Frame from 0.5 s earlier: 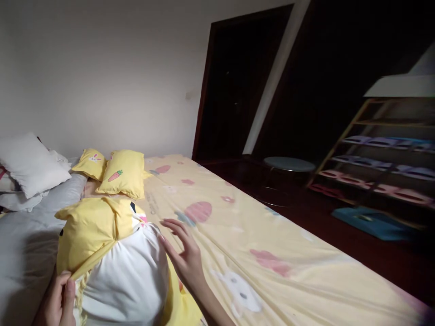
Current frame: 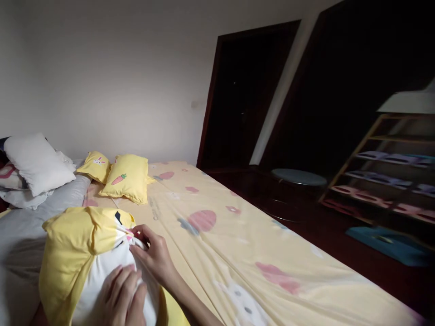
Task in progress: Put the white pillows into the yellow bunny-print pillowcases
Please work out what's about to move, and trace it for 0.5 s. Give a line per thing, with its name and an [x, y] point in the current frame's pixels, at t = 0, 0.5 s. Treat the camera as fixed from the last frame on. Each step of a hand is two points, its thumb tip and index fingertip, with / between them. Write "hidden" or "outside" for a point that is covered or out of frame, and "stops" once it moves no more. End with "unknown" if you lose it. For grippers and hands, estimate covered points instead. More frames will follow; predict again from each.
yellow bunny-print pillowcase: [78, 249] [63, 255]
white pillow: [112, 281] [91, 286]
right hand: [131, 245]/[131, 235] [111, 252]/[114, 251]

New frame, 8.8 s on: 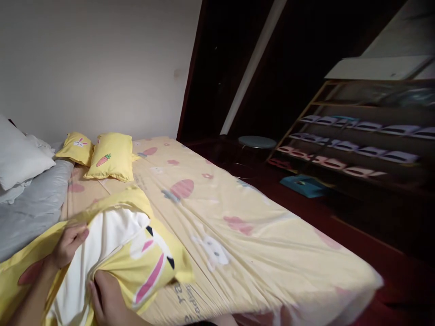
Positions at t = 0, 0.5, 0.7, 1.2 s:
yellow bunny-print pillowcase: [119, 267] [110, 279] [104, 279] [103, 288]
white pillow: [95, 249] [117, 259] [97, 270] [96, 279]
left hand: [88, 232]/[79, 245] [105, 253]/[104, 260] [143, 267]/[147, 263] [154, 280]/[153, 264]
right hand: [91, 287]/[89, 291] [152, 238]/[153, 232] [152, 240]/[151, 242] [159, 253]/[159, 259]

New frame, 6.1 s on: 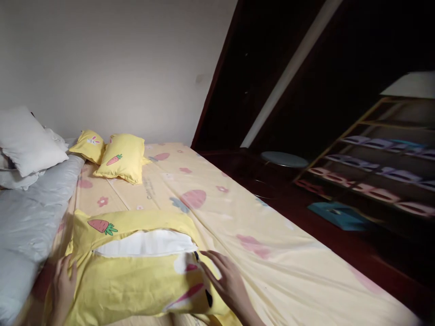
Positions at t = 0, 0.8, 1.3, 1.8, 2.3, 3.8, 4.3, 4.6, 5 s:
yellow bunny-print pillowcase: [136, 270] [135, 273] [136, 277] [133, 279] [129, 260] [123, 278] [122, 280] [124, 273] [124, 267]
white pillow: [141, 244] [137, 248] [140, 258] [137, 239] [130, 239] [130, 269] [129, 268] [130, 261] [127, 246]
left hand: [75, 263]/[74, 257] [97, 250]/[93, 262] [102, 260]/[101, 264] [98, 230]/[98, 238] [103, 239]/[105, 228] [104, 272]/[110, 257] [101, 273]/[101, 276] [96, 260]/[102, 264] [101, 247]/[103, 249]
right hand: [201, 263]/[198, 254] [176, 255]/[184, 263] [182, 262]/[182, 265] [183, 236]/[184, 246] [169, 240]/[164, 240] [165, 261]/[160, 255] [163, 278]/[155, 268] [162, 263]/[157, 264] [153, 248]/[150, 248]

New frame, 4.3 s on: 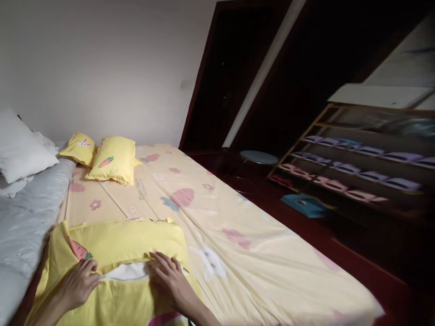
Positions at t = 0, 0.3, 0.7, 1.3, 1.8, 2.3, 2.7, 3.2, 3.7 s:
yellow bunny-print pillowcase: [117, 285] [119, 278] [119, 271] [119, 266] [118, 244] [115, 262] [123, 260] [116, 265] [117, 262]
white pillow: [124, 272] [125, 265] [121, 250] [120, 241] [120, 250] [114, 252] [120, 249] [116, 249] [119, 242]
left hand: [96, 279]/[95, 284] [90, 267]/[96, 270] [95, 253]/[97, 255] [95, 243]/[100, 248] [96, 241]/[97, 245] [93, 242]/[93, 249] stops
right hand: [157, 279]/[150, 269] [156, 264]/[151, 265] [147, 250]/[144, 250] [151, 239]/[146, 243] [140, 237]/[144, 242] [138, 237]/[142, 249] [142, 231]/[145, 243] [138, 231]/[140, 243] [139, 232]/[140, 242]

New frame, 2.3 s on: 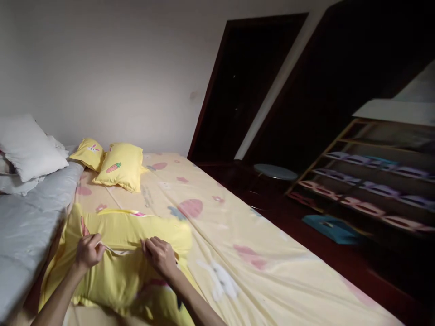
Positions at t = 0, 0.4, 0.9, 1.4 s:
yellow bunny-print pillowcase: [121, 263] [130, 262] [122, 266] [123, 263]
white pillow: [121, 253] [126, 251] [122, 251] [126, 244]

